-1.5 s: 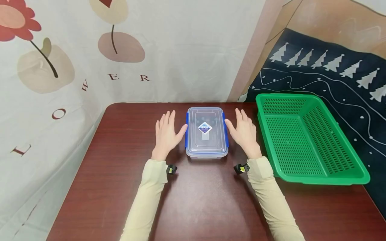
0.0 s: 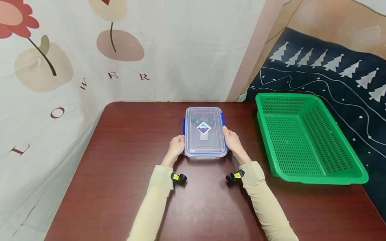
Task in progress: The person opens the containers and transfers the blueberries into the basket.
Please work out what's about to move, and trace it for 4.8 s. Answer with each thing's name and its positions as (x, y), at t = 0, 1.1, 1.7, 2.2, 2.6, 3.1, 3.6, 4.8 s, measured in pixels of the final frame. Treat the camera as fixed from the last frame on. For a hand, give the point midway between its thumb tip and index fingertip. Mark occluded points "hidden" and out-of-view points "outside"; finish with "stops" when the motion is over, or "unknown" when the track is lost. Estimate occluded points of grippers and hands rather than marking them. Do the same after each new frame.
clear plastic lid with diamond label: (205, 131) (205, 131) (205, 131) (202, 126) (192, 126) (172, 131) (150, 139) (146, 152)
left hand: (179, 139) (177, 133) (181, 132) (177, 128) (167, 129) (145, 134) (120, 142) (121, 155)
right hand: (218, 129) (224, 131) (219, 132) (217, 128) (208, 127) (188, 132) (163, 143) (155, 161)

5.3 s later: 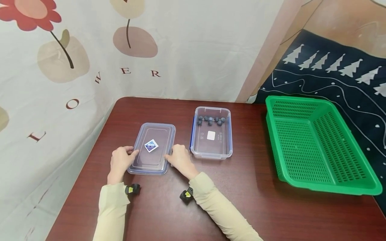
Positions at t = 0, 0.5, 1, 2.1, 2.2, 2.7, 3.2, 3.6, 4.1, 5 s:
blueberry: (200, 123) (200, 123) (200, 123) (200, 123) (200, 123) (200, 125) (203, 112) (218, 100) (247, 95) (290, 106)
left hand: (128, 149) (140, 133) (163, 125) (190, 128) stops
right hand: (163, 156) (174, 132) (192, 115) (194, 120) (194, 122) (194, 124) (198, 113) (214, 100) (244, 92) (286, 105)

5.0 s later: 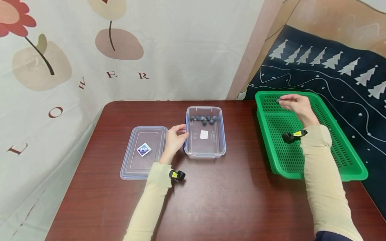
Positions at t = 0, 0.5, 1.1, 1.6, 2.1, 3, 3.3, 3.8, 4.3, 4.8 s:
blueberry: (278, 101) (278, 111) hidden hidden hidden hidden hidden hidden hidden hidden
right hand: (275, 100) (273, 109) (271, 98) (258, 88) (233, 86) (191, 105) (187, 111) (187, 117) (187, 119) (186, 121)

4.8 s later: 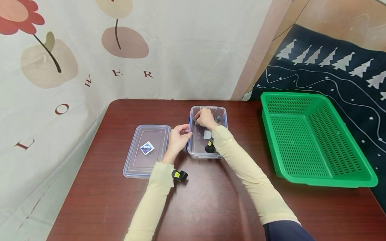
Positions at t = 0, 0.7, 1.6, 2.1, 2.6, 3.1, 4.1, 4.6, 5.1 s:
blueberry: (197, 123) (197, 115) (226, 97) (253, 95) (280, 101) (286, 110) hidden hidden hidden
right hand: (190, 121) (191, 114) (221, 97) (249, 96) (274, 102) (279, 111) (259, 95) (238, 93) (212, 104)

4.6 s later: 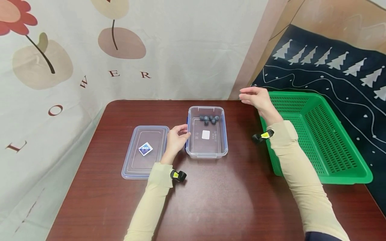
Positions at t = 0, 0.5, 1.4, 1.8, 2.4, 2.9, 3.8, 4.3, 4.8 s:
blueberry: (201, 118) (201, 118) (201, 118) (201, 118) (201, 118) (200, 119) (196, 120) (195, 123) (198, 114)
right hand: (236, 93) (210, 104) (198, 117) (198, 114) (197, 114) (193, 116) (189, 119) (188, 121) (192, 114)

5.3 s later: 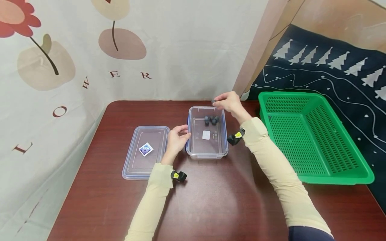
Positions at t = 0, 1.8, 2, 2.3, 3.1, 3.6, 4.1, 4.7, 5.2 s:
blueberry: (213, 102) (288, 115) (279, 125) stops
right hand: (209, 102) (283, 113) unknown

